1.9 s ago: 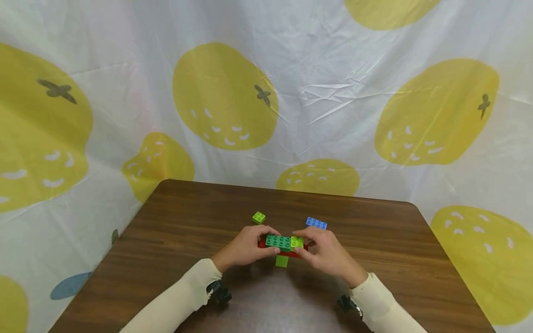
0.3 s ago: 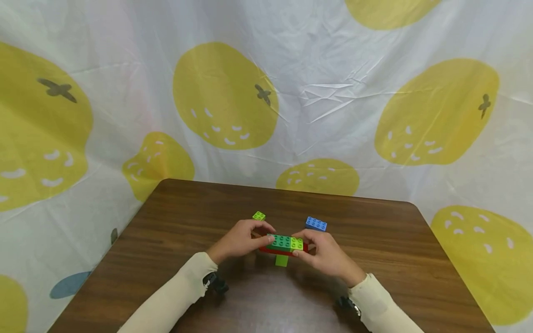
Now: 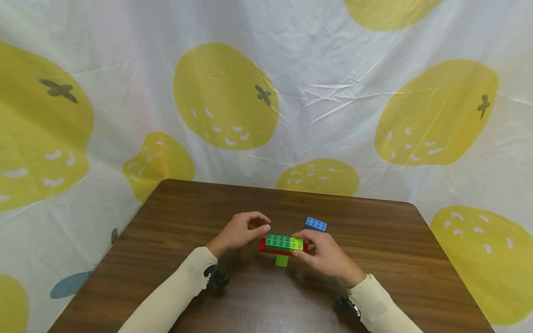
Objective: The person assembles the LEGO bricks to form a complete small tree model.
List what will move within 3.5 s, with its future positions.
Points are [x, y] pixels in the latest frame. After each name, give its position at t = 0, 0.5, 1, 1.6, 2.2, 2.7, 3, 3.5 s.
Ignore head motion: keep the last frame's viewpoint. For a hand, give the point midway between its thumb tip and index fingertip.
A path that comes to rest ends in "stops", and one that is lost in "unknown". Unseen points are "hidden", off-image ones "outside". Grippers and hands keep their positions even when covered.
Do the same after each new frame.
blue rectangular LEGO brick: [316, 224] [316, 224] [316, 224] [315, 223] [309, 218] [300, 223] [291, 230] [285, 237]
left hand: [274, 223] [279, 237] stops
right hand: [293, 242] [297, 229] [307, 214] [311, 219] [304, 214] [293, 219] [285, 226] [280, 232]

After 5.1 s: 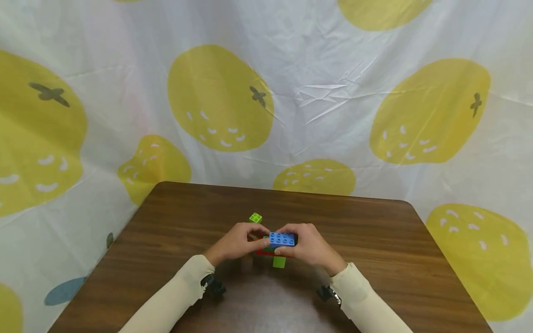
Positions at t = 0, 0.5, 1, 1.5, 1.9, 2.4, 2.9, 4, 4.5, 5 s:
small lime green LEGO brick: [256, 218] [256, 218] [256, 219] [257, 219] [259, 219] [264, 221] [271, 222] [283, 235] stops
left hand: [274, 234] [263, 218] [264, 216] [263, 215] [264, 215] [270, 218] [277, 220] [286, 231] stops

